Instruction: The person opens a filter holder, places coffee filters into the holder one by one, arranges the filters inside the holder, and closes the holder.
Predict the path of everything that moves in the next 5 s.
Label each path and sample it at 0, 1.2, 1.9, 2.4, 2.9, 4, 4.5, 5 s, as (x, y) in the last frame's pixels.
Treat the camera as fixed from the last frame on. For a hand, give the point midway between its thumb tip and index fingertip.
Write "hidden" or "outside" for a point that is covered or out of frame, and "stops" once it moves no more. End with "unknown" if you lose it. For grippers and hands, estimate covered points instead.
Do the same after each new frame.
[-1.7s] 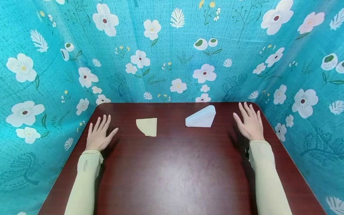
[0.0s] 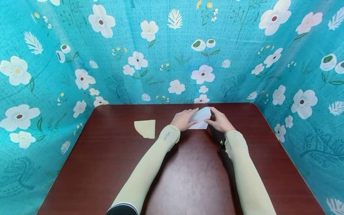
white plastic filter holder with hinged lid: (200, 119) (197, 119) (196, 120) (195, 121) (193, 122) stops
left hand: (201, 115) (196, 115) (190, 115) (185, 115) (181, 116) (175, 117) (173, 113) (172, 114)

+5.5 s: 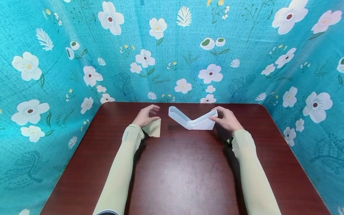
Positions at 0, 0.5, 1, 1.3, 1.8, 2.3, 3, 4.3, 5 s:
brown paper coffee filter: (153, 128) (152, 127) (153, 127) (153, 126) (153, 124) (153, 124) (156, 114) (171, 104) (180, 103)
left hand: (162, 113) (154, 121) (155, 121) (155, 122) (155, 122) (154, 119) (153, 108) (166, 97) (175, 99)
right hand: (213, 115) (213, 115) (214, 115) (213, 116) (213, 115) (214, 115) (214, 116) (204, 100) (184, 103)

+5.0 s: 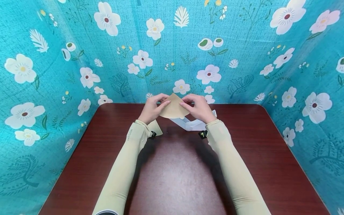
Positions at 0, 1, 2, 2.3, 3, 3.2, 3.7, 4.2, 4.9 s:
brown paper coffee filter: (174, 107) (179, 107) (180, 106) (181, 106) (183, 104) (183, 103) (186, 104) (188, 105) (190, 106)
left hand: (173, 100) (175, 103) (176, 103) (178, 103) (178, 104) (179, 104) (180, 104) (181, 104) (184, 104)
right hand: (182, 104) (186, 100) (192, 99) (190, 101) (192, 100) (192, 98) (195, 99) (198, 99) (202, 97)

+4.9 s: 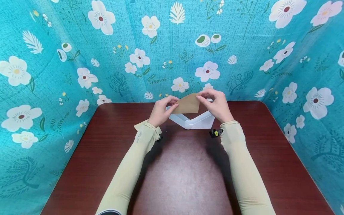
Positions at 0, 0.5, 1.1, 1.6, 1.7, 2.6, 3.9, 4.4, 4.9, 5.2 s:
brown paper coffee filter: (188, 105) (194, 104) (200, 106) (202, 109) (202, 110) (202, 114) (199, 114) (198, 115) (196, 116) (196, 116)
left hand: (182, 103) (187, 103) (195, 106) (198, 109) (198, 109) (198, 114) (198, 115) (198, 112) (184, 107) (175, 108)
right hand: (200, 96) (206, 96) (211, 99) (212, 103) (212, 103) (210, 109) (209, 110) (209, 109) (211, 110) (212, 111)

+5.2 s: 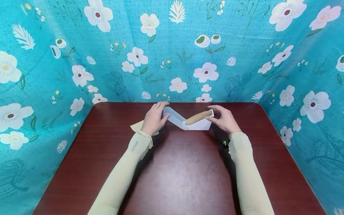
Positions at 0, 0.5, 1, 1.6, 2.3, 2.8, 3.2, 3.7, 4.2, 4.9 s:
brown paper coffee filter: (138, 127) (138, 127) (138, 127) (145, 127) (145, 127) (144, 127) (144, 127) (142, 122) (135, 114) (135, 114)
left hand: (173, 109) (172, 110) (152, 114) (145, 124) (146, 124) (146, 126) (147, 127) (146, 124) (145, 116) (158, 116)
right hand: (210, 113) (210, 113) (208, 111) (188, 111) (179, 113) (166, 117) (164, 119) (164, 118) (165, 113) (165, 111)

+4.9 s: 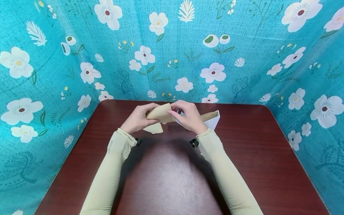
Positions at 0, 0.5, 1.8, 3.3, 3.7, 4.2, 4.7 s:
brown paper coffee filter: (162, 114) (167, 113) (175, 112) (191, 110) (194, 111) (197, 111) (199, 110)
left hand: (164, 116) (164, 106) (174, 112) (185, 111) (188, 111) (190, 111) (193, 110)
right hand: (171, 111) (177, 108) (189, 105) (201, 101) (205, 100) (209, 100) (212, 101)

